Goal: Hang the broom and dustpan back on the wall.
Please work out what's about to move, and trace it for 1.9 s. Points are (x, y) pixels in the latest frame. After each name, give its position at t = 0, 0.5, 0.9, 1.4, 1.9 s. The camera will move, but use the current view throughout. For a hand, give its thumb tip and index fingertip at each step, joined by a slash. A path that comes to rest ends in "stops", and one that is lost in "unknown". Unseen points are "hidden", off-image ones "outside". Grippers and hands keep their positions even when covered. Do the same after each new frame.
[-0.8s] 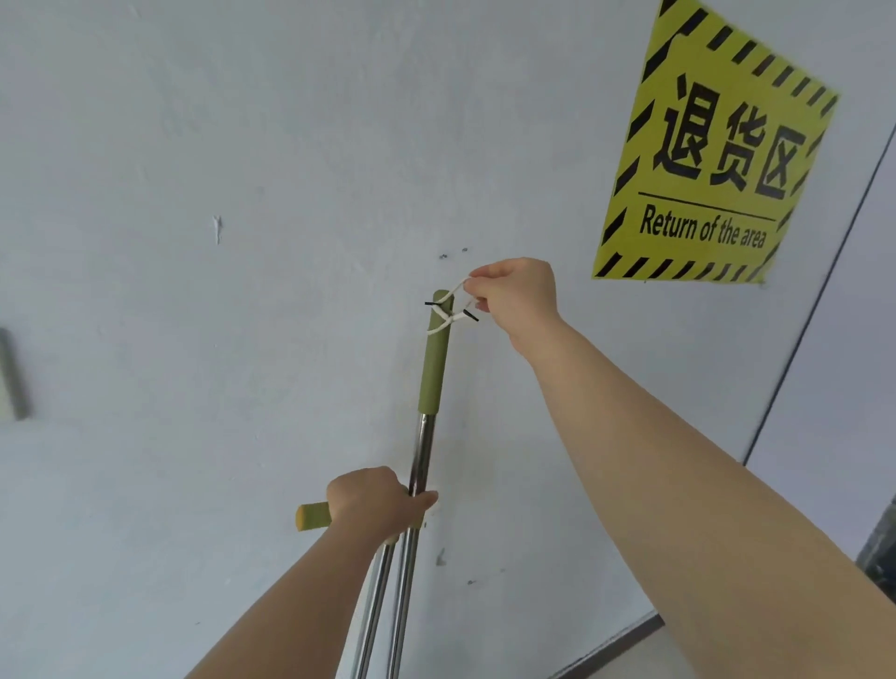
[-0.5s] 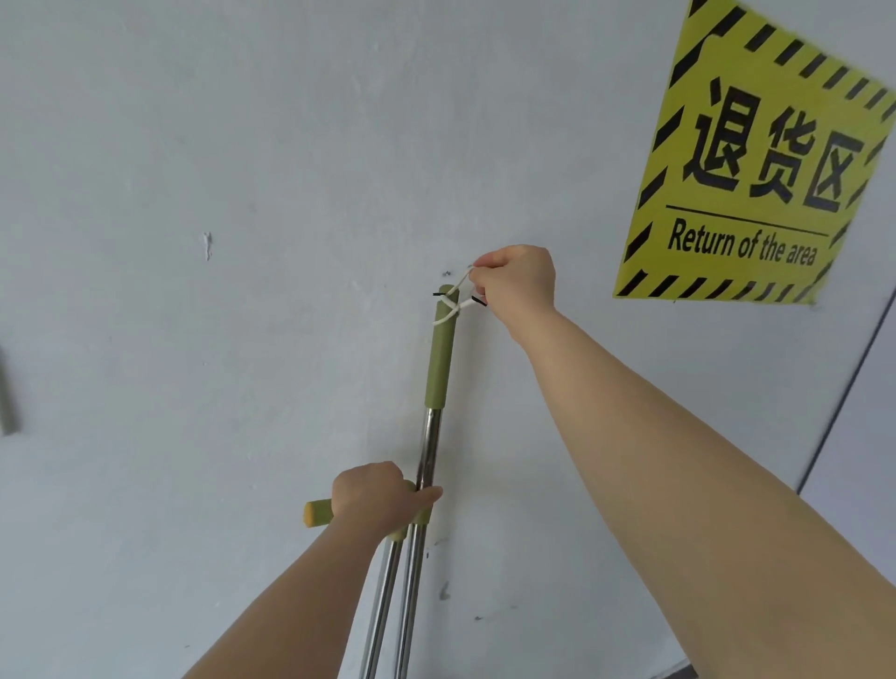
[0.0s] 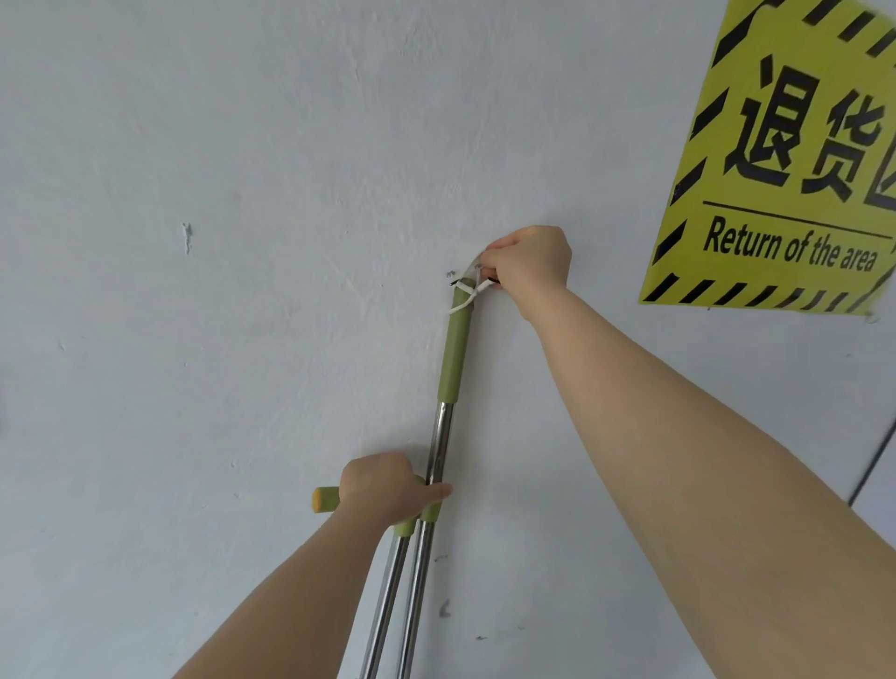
green broom and dustpan set: (438, 459) (436, 477) (437, 499) (435, 513) (447, 514)
left hand: (448, 483)/(401, 499) (449, 501)/(400, 516) (446, 521)/(400, 533) (442, 530)/(398, 548) (436, 561)/(405, 556)
right hand: (491, 270)/(481, 258) (497, 266)/(480, 262) (481, 278)/(478, 273) (488, 301)/(476, 302) (486, 336)/(481, 346)

